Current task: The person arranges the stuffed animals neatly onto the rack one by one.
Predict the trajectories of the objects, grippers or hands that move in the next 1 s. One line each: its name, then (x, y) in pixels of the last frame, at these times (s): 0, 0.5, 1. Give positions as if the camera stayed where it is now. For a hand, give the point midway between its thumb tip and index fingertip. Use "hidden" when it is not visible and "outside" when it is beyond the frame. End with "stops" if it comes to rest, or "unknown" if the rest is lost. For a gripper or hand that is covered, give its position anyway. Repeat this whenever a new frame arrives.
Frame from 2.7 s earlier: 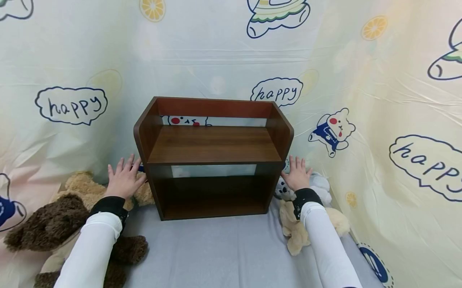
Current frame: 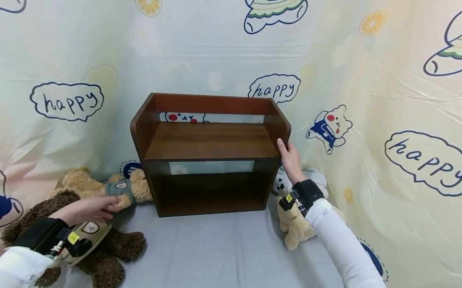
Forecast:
left hand: (110, 200) (105, 204) (98, 207)

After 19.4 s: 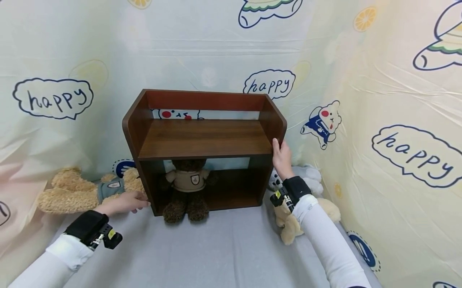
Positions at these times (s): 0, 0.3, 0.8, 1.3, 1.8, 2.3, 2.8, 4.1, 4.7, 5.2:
tan teddy bear in blue-green shirt: (103, 191) (103, 191) (103, 191) (103, 191) (103, 191) (103, 191) (103, 193) (103, 205) (100, 208) (100, 208)
left hand: (140, 206) (130, 201) (120, 196) (117, 189) (113, 186) (114, 185) (115, 186) (119, 201) stops

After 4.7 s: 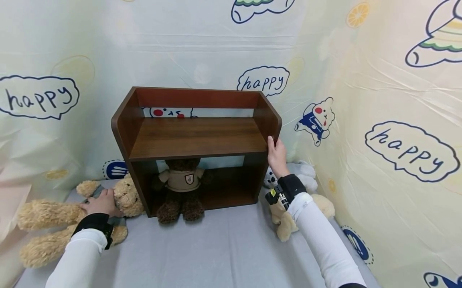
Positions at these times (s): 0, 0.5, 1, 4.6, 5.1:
left hand: (109, 205) (109, 206) (99, 198) unknown

